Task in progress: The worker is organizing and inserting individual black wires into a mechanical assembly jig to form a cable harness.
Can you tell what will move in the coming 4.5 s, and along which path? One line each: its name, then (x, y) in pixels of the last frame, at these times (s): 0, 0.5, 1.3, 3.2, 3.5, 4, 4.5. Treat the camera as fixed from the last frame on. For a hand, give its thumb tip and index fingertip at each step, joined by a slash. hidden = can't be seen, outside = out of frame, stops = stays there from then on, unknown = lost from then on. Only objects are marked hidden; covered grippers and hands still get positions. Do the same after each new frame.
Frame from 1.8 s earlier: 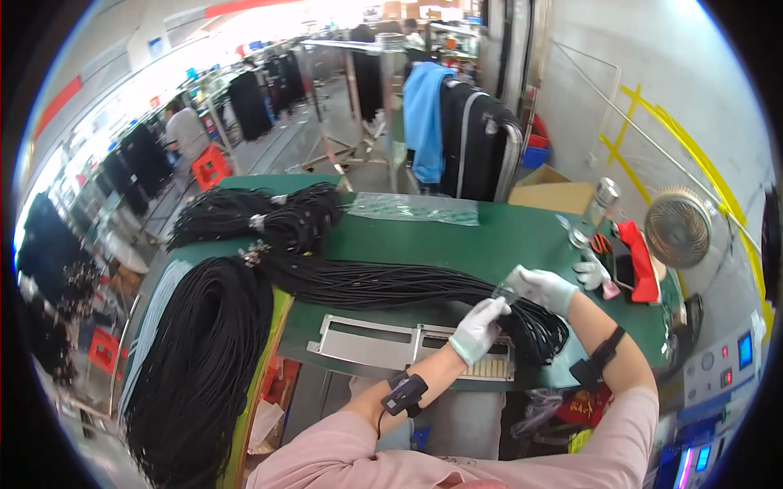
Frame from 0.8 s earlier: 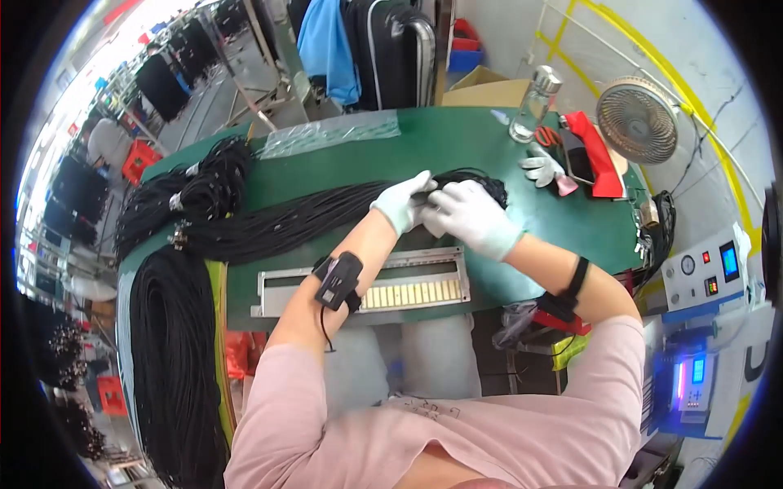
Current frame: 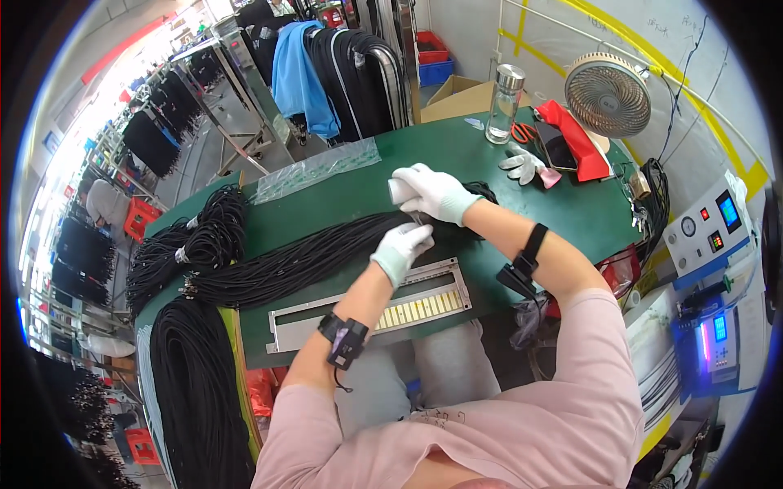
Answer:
taped black cable bundle: (343, 246) (338, 245) (336, 236) (301, 260) (317, 249) (323, 247) (342, 296)
roll of clear wrapping film: (403, 189) (403, 178) hidden hidden (467, 161) (451, 173) (451, 173)
left hand: (427, 225)/(426, 233) (421, 227)/(414, 212) (411, 234)/(429, 217) (390, 200)/(387, 186) (371, 252)/(375, 235) (329, 281)/(354, 268) (227, 282)/(240, 268)
right hand: (409, 201)/(407, 174) (398, 185)/(405, 168) (421, 256)/(414, 232) (410, 206)/(401, 176) (468, 170)/(464, 143) (446, 219)/(446, 196) (578, 287)/(566, 247)

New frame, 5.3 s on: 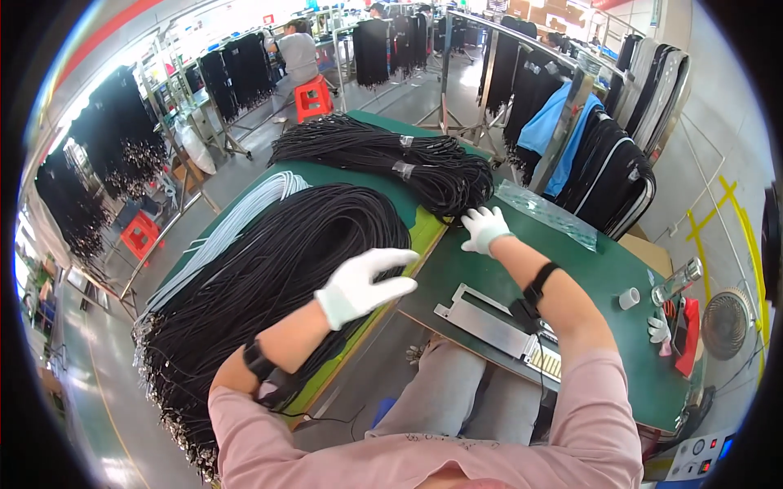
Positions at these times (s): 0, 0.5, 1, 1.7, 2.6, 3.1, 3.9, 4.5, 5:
slotted metal assembly jig: (520, 339) (517, 340) (503, 340) hidden (502, 343) stops
small looped bunch of black cables: hidden hidden hidden hidden hidden hidden hidden (286, 235) (346, 274)
left hand: (410, 289)/(410, 257) (489, 309)/(490, 295) (459, 365)/(455, 351) (383, 236)/(348, 214) (337, 218)/(336, 214) (335, 217)/(335, 216) (335, 216)/(337, 215) (281, 180)/(291, 188) (407, 274)/(391, 267)
right hand: (464, 247)/(467, 227) (541, 354)/(552, 323) (539, 329)/(543, 306) unknown

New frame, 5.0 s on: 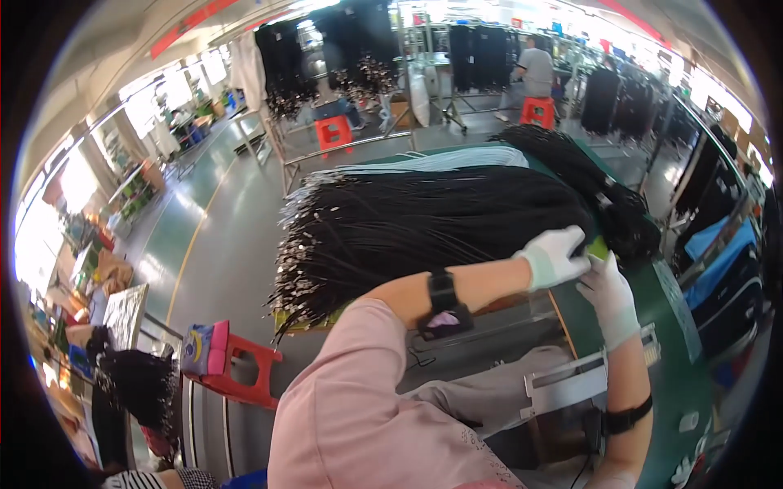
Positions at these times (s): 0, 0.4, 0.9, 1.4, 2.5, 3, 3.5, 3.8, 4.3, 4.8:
small looped bunch of black cables: (538, 238) (509, 191) (531, 181) (545, 232) (641, 448) (631, 463) (642, 455) stops
left hand: (586, 259)/(577, 249) (541, 175)/(532, 127) (407, 167)/(410, 154) (378, 134)/(394, 123) (585, 363)/(604, 345) (579, 369)/(597, 361) (594, 365)/(601, 358) (609, 363)/(608, 359) (606, 360)/(603, 357) (604, 345)/(601, 343)
right hand: (608, 259)/(591, 260) (609, 156)/(595, 161) (714, 194)/(698, 196) (710, 319)/(698, 317) (647, 441)/(676, 430) (621, 399)/(635, 389) (623, 390)/(630, 388) (622, 388)/(626, 389) (607, 391)/(614, 388) (623, 393)/(622, 396)

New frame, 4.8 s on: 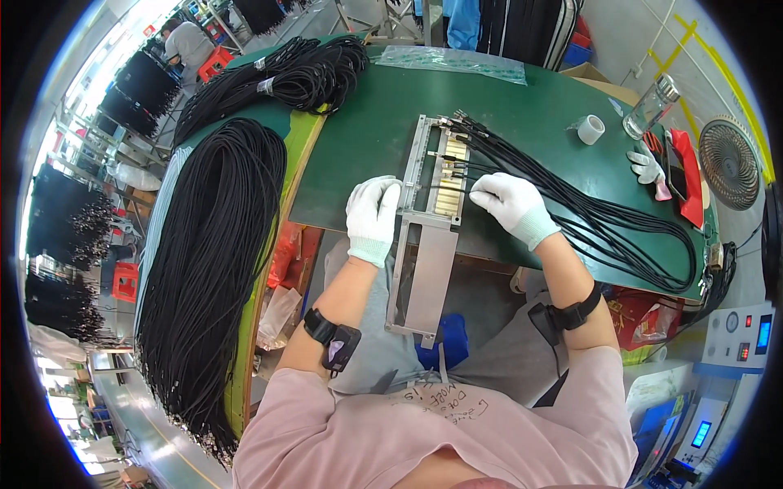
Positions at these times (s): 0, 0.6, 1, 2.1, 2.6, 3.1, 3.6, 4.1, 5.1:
single black cable: (467, 192) (467, 202) (467, 197) (467, 196) (453, 201) (438, 208) (475, 214) stops
single black cable: hidden hidden hidden hidden hidden hidden (458, 197) (461, 202) (474, 211)
left hand: (395, 188)/(394, 187) (393, 188)/(395, 188) (397, 189)/(401, 189) (401, 191)/(405, 189) (447, 222)/(446, 201) (432, 202)/(422, 202) (403, 190)/(398, 188) (407, 190)/(407, 186) (441, 209)/(438, 201)
right hand: (475, 195)/(479, 195) (475, 200)/(486, 206) (473, 196)/(482, 203) (472, 194)/(480, 201) (472, 192)/(482, 192) (447, 208)/(453, 198) (462, 204)/(468, 201) (466, 206)/(470, 204) (489, 170)/(496, 163)

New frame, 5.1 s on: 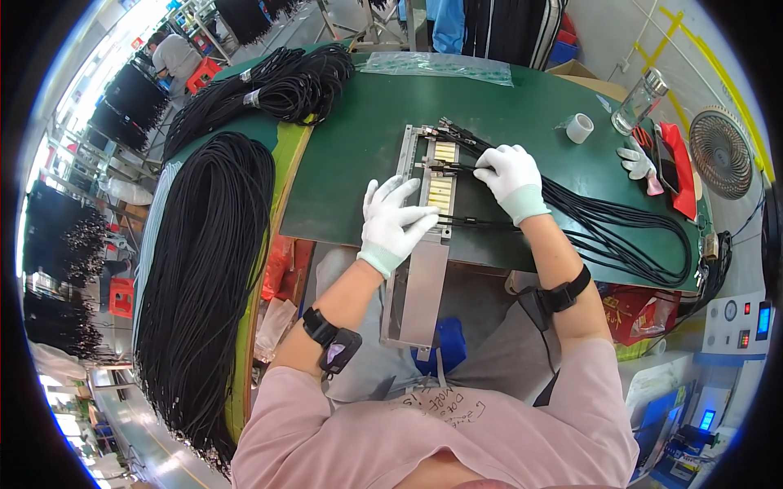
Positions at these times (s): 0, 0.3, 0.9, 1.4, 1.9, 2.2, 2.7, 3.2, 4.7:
single black cable: (472, 169) (451, 197) (450, 198) (449, 206) (468, 212) stops
single black cable: hidden hidden hidden hidden (476, 167) (459, 186) (449, 196) (458, 200) (469, 205)
left hand: (432, 216)/(429, 208) (418, 200)/(411, 200) (390, 191)/(388, 190) (424, 207)/(422, 194) (434, 214)/(431, 204) (409, 191)/(403, 191) (393, 190)/(387, 191) stops
right hand: (479, 174)/(486, 168) (450, 203)/(453, 194) (451, 197)/(458, 196) (442, 200)/(452, 203) (476, 174)/(484, 170) (458, 191)/(464, 184) (453, 198)/(459, 193) (464, 196)/(471, 199) (459, 195)/(463, 194)

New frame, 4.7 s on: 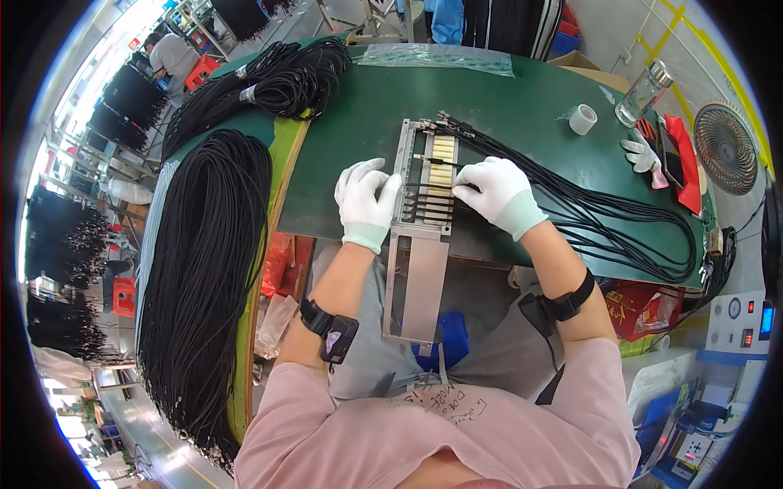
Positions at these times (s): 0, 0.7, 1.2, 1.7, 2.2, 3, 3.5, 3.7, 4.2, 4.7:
single black cable: (453, 186) (456, 191) (467, 192) stops
single black cable: (458, 165) (458, 165) (459, 179) (457, 173) (465, 181) (467, 187) stops
single black cable: hidden hidden hidden hidden hidden hidden (478, 149) (451, 166) (437, 179) (458, 173)
left hand: (393, 179)/(386, 183) (434, 202)/(432, 186) (410, 179)/(404, 178) (386, 173)/(387, 173) (384, 173)/(384, 168) (435, 198)/(436, 185) (428, 192)/(429, 178) (423, 177)/(419, 173) (412, 178)/(411, 181) (392, 165)/(392, 164)
right hand: (459, 189)/(464, 187) (462, 185)/(469, 181) (463, 178)/(468, 172) (460, 184)/(463, 178) (473, 181)/(478, 179) (484, 153)/(491, 144) (481, 153)/(487, 147) (455, 169)/(462, 162) (442, 185)/(447, 175) (465, 172)/(467, 169)

